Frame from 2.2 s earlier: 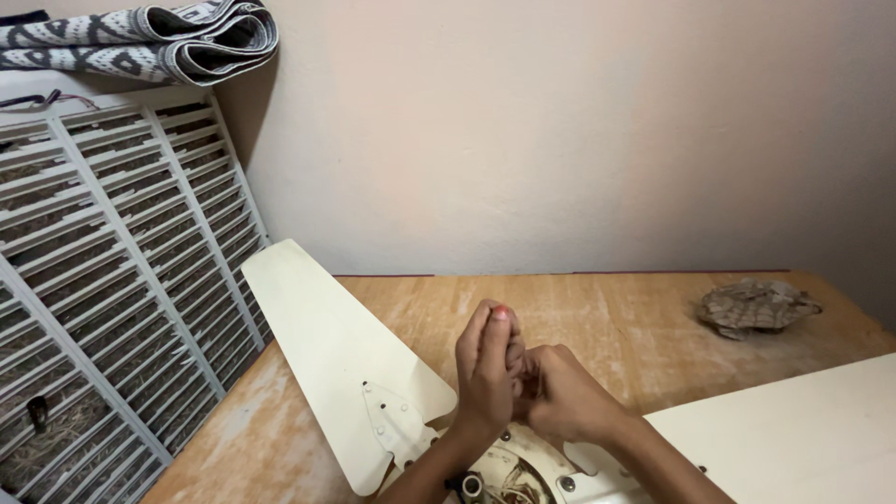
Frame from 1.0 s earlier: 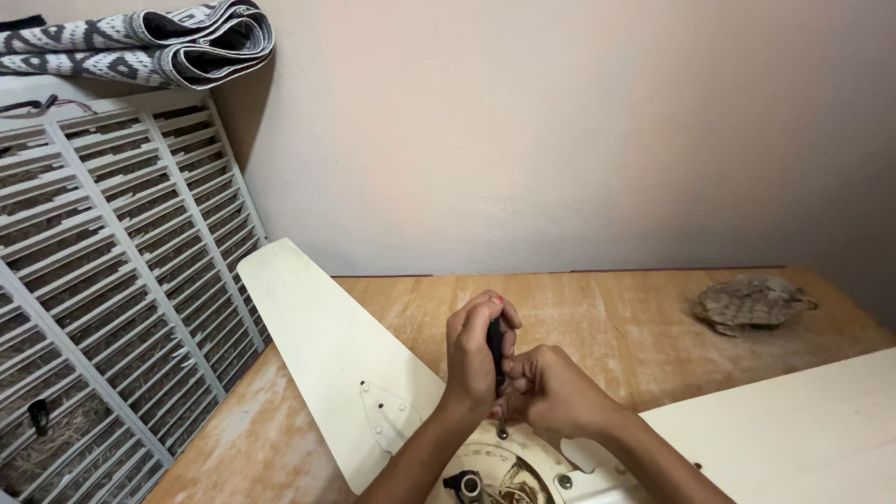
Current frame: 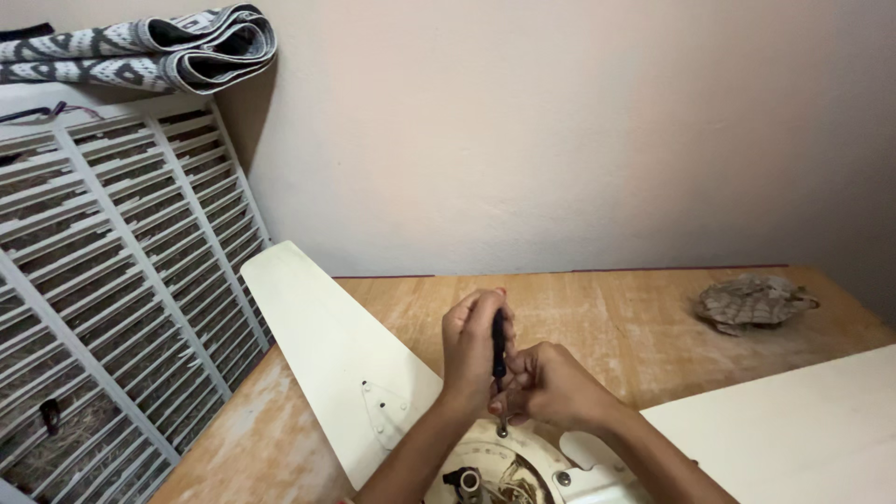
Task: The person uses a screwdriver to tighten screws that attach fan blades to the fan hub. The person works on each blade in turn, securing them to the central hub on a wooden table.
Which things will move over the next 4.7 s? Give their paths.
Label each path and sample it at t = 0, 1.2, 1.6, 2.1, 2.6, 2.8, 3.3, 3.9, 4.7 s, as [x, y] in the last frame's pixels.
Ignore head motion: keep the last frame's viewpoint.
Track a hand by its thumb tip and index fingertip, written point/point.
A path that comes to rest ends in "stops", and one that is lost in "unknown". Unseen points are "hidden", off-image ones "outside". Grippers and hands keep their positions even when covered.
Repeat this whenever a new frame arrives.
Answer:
left hand: [496, 293]/[504, 320] [494, 278]/[521, 309] [494, 300]/[510, 299] [500, 306]/[509, 325] [497, 293]/[510, 302] [498, 288]/[505, 301] [509, 288]/[489, 334] [500, 284]/[491, 330] [515, 282]/[490, 323]

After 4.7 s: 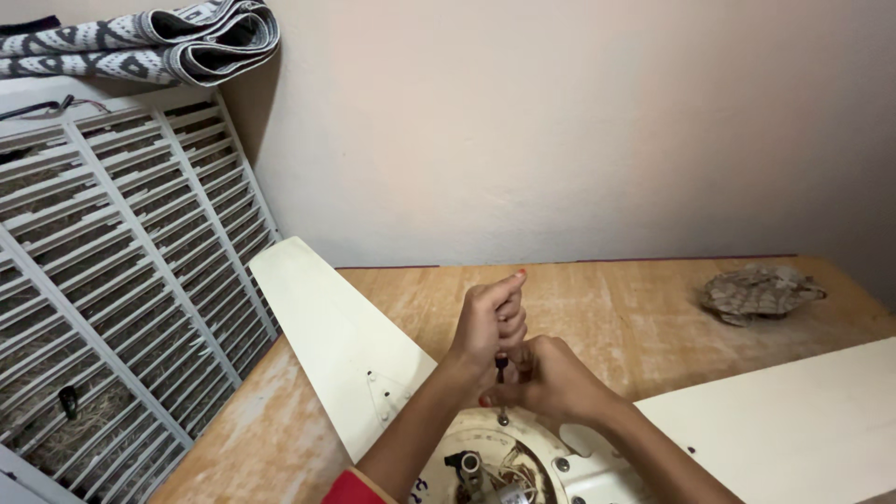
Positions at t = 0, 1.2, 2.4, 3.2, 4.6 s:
left hand: [515, 273]/[490, 313] [505, 278]/[490, 324] [521, 295]/[507, 327] [490, 278]/[503, 313] [498, 264]/[480, 313]
right hand: [495, 403]/[522, 399] [517, 391]/[513, 395] [505, 391]/[513, 394] [515, 394]/[516, 393] [497, 375]/[492, 378]

